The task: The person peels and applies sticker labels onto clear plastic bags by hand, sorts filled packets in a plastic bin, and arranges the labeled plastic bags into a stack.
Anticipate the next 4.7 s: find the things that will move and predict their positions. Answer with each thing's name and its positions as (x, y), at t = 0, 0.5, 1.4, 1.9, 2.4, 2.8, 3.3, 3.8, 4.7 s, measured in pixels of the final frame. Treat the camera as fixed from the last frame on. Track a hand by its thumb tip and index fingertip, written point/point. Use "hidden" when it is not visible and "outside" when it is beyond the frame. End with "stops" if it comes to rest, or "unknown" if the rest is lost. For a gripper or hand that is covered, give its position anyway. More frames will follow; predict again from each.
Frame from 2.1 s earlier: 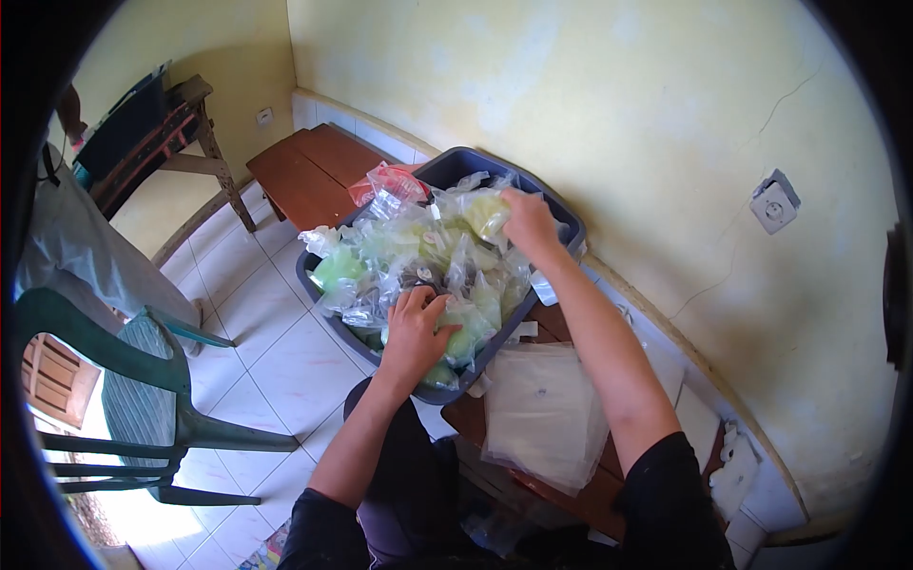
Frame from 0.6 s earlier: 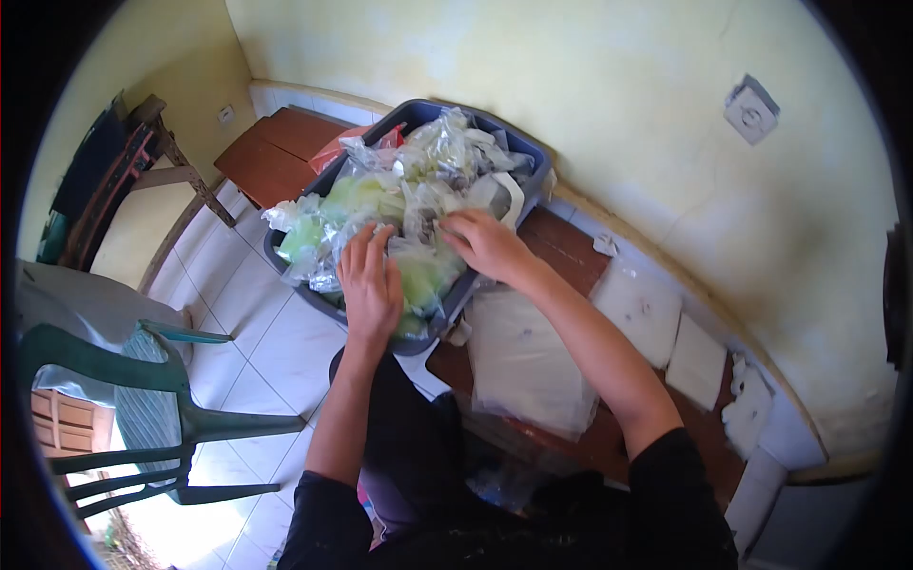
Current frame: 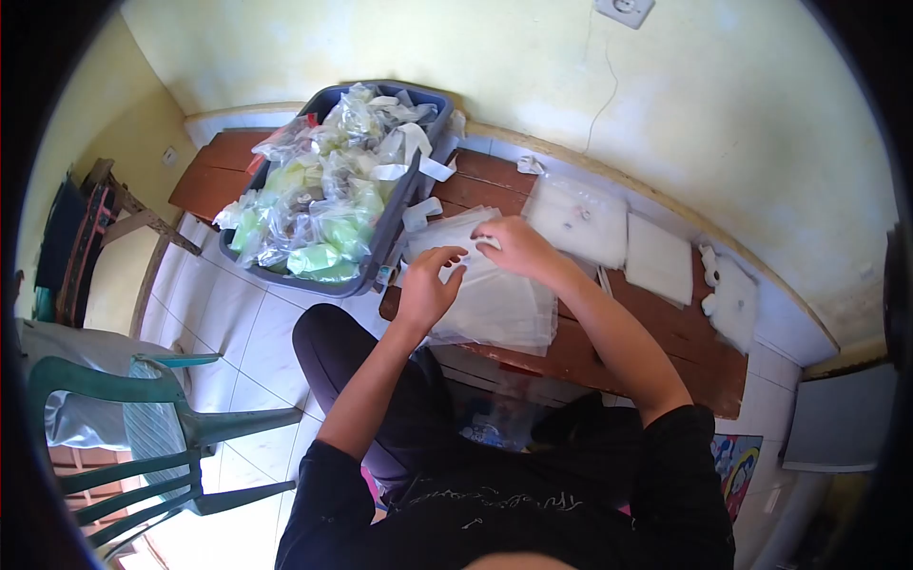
clear plastic bag with round sticker: (492, 282) (478, 273) (488, 292) (529, 273) (569, 245) (576, 221) stops
left hand: (463, 273)/(463, 254) (470, 307)/(468, 299) (460, 330)/(470, 321) (506, 291)/(493, 272) (532, 243)/(539, 228) (542, 209)/(546, 199) (557, 221)/(560, 201) (554, 225)/(556, 209) (482, 322)/(486, 302)
right hand: (478, 246)/(476, 238) (510, 306)/(503, 291) (523, 288)/(519, 274) (583, 269)/(574, 248) (613, 247)/(610, 233) (617, 223)/(616, 211) (609, 230)/(616, 214) (597, 240)/(604, 226) (515, 315)/(514, 299)

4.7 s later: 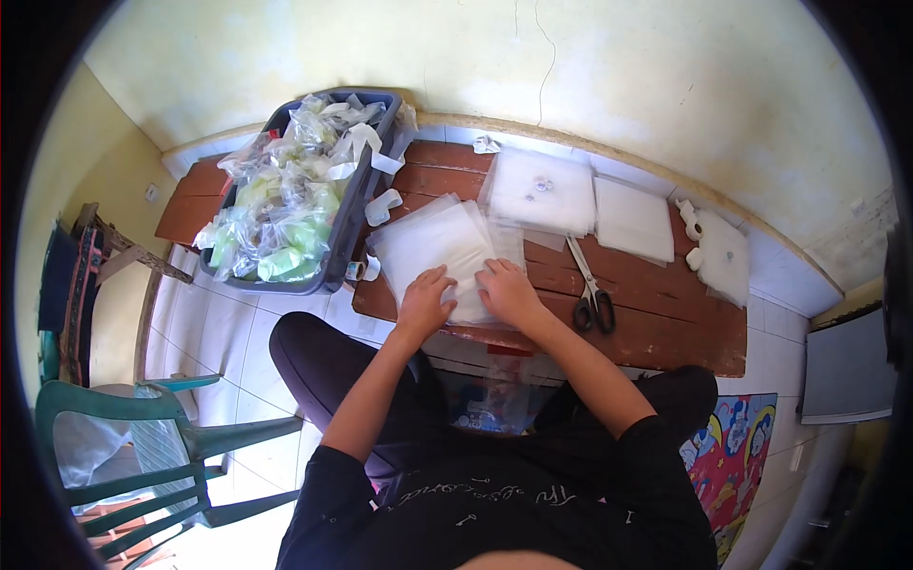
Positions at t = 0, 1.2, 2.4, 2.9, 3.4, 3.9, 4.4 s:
loose stack of clear plastic bags: (447, 262) (455, 266) (468, 268) (469, 268) (462, 267) stops
left hand: (451, 303)/(452, 283) (436, 295)/(425, 268) (441, 293)/(429, 261) (438, 294)/(432, 265) (435, 294)/(429, 265) (428, 290)/(419, 261) (433, 297)/(423, 269)
right hand: (483, 292)/(479, 276) (499, 262)/(524, 247) (504, 252)/(527, 241) (505, 257)/(528, 245) (493, 257)/(515, 238) (501, 277)/(502, 264) (502, 279)/(507, 264)

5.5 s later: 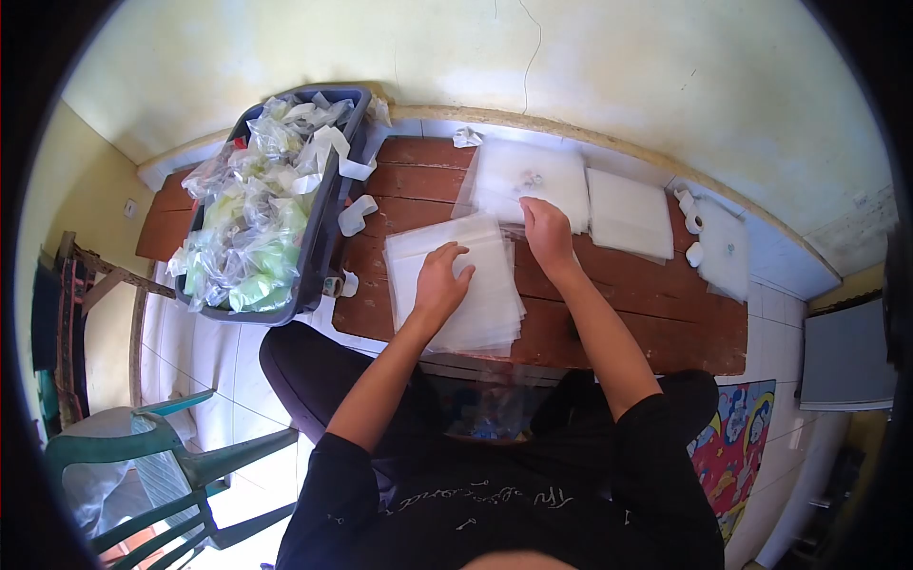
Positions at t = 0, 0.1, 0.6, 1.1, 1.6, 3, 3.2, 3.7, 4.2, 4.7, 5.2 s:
clear plastic bag with round sticker: (522, 185) (512, 193) (484, 279) (477, 281) (472, 282) (478, 304) stops
clear plastic bag with round sticker: hidden hidden (531, 189) (531, 189) (531, 189) (528, 188) (516, 193) (516, 192) (526, 185) (538, 196) (526, 222)
left hand: (468, 270)/(463, 248) (474, 260)/(466, 248) (446, 271)/(446, 274) (437, 270)/(436, 281) (428, 292)/(431, 286) (448, 287)/(439, 246) (454, 302)/(455, 270) (500, 216)/(493, 190) (512, 183)/(507, 166) (485, 187)/(458, 162) (480, 245)/(492, 245)
right hand: (525, 211)/(522, 205) (518, 217)/(514, 212) (480, 309)/(481, 306) (477, 309)/(485, 306) (499, 250)/(506, 227) (527, 212)/(531, 195) (544, 185)/(550, 169) (529, 165)/(534, 150) (551, 150)/(552, 152) (567, 145)/(570, 151) (579, 184)/(572, 185)

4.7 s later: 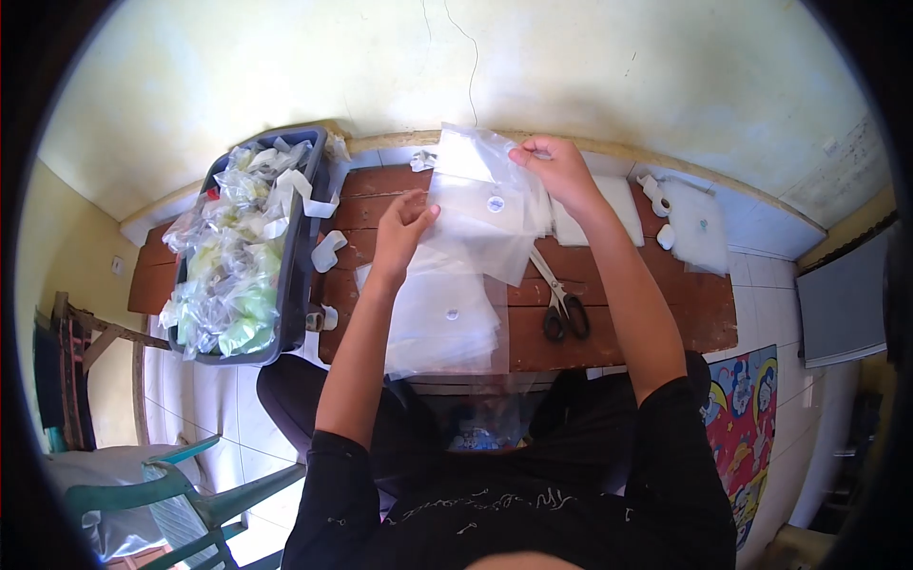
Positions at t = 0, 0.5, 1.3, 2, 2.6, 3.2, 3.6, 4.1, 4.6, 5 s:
clear plastic bag with round sticker: (488, 208) (477, 233) (462, 290) (460, 305) stops
clear plastic bag with round sticker: hidden hidden (490, 199) (490, 198) (480, 192) (467, 293) (464, 297) (468, 295) (474, 272) (473, 252)
left hand: (438, 208)/(411, 187) (441, 264)/(454, 262) (437, 314)/(445, 321) (457, 314)/(450, 296) (457, 303)/(445, 285) (433, 300)/(422, 287) (429, 303)/(425, 299) (428, 299)/(429, 301) (418, 258)/(440, 263) (417, 249)/(442, 257)
right hand: (508, 154)/(513, 159) (522, 190)/(518, 192) (499, 234)/(498, 233) (507, 231)/(503, 211) (506, 213)/(507, 210) (469, 320)/(475, 310) (494, 263)/(500, 249) (495, 250)/(497, 240) (521, 280)/(532, 284) (510, 275)/(509, 265)

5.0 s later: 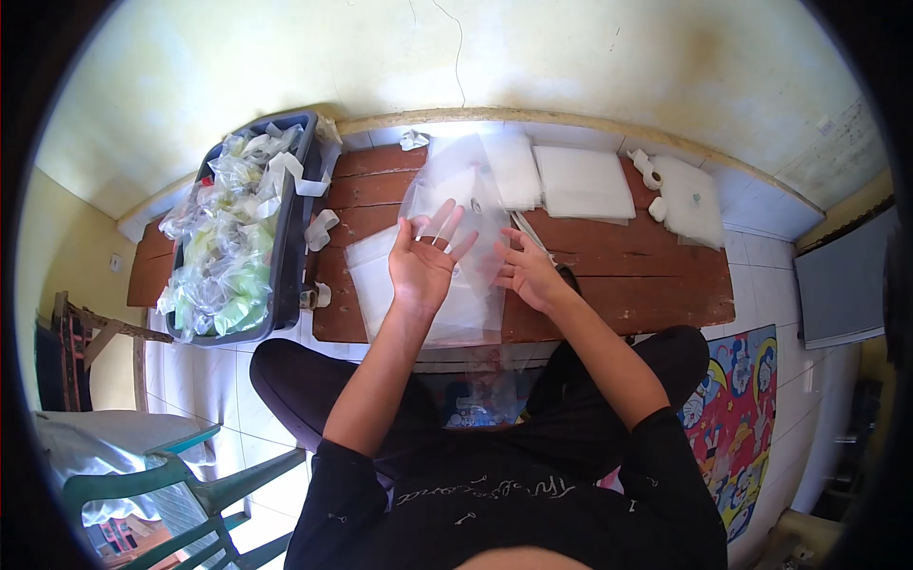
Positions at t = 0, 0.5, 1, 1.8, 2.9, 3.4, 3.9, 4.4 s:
clear plastic bag with round sticker: (459, 221) (480, 227) (481, 173) stops
curled white sticker backing strip: (320, 229) (320, 229) (320, 229) (320, 229) (329, 212) (378, 138) stops
left hand: (403, 218)/(427, 223) (437, 230)/(443, 233) (440, 184)/(440, 203) (441, 191)/(432, 180) (345, 212)/(336, 206) (390, 158)/(382, 141) (389, 166)/(384, 152) (401, 215)/(396, 200)
right hand: (497, 242)/(497, 235) (526, 222)/(525, 194) (522, 161)/(520, 140) (509, 173)/(510, 164) (344, 218)/(337, 213) (395, 147)/(390, 141) (394, 154)/(386, 149) (454, 193)/(453, 184)

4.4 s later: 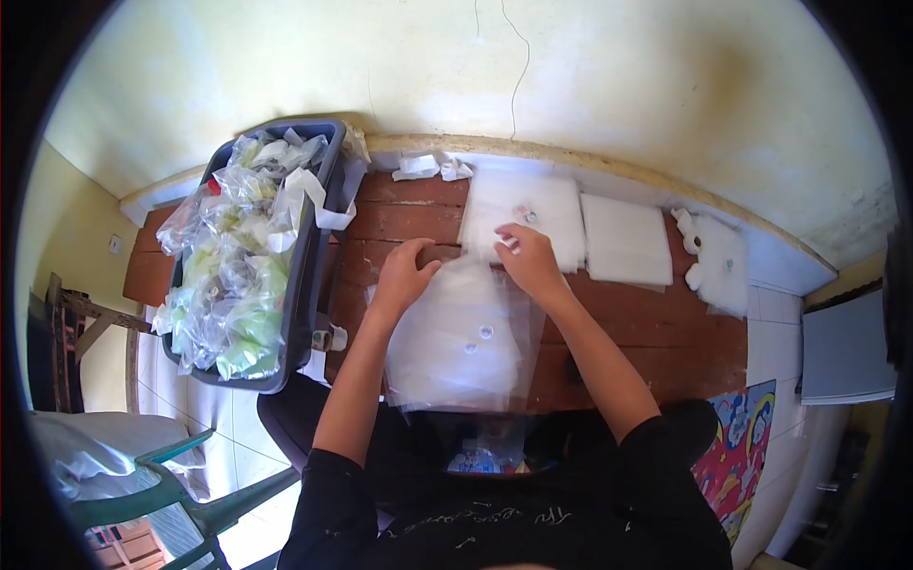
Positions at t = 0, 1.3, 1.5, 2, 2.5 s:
clear plastic bag with round sticker: (469, 348) (460, 348) (461, 353) (447, 340) (450, 343)
clear plastic bag with round sticker: (482, 338) (476, 356) (474, 358) (456, 345) (458, 346)
left hand: (435, 263)/(430, 244) (409, 337)/(409, 321) (420, 358)/(421, 337) (409, 345)/(409, 328) (425, 344)/(416, 326)
right hand: (498, 249)/(498, 236) (500, 337)/(512, 304) (502, 342)/(513, 313) (472, 344)/(478, 319) (491, 346)/(496, 322)

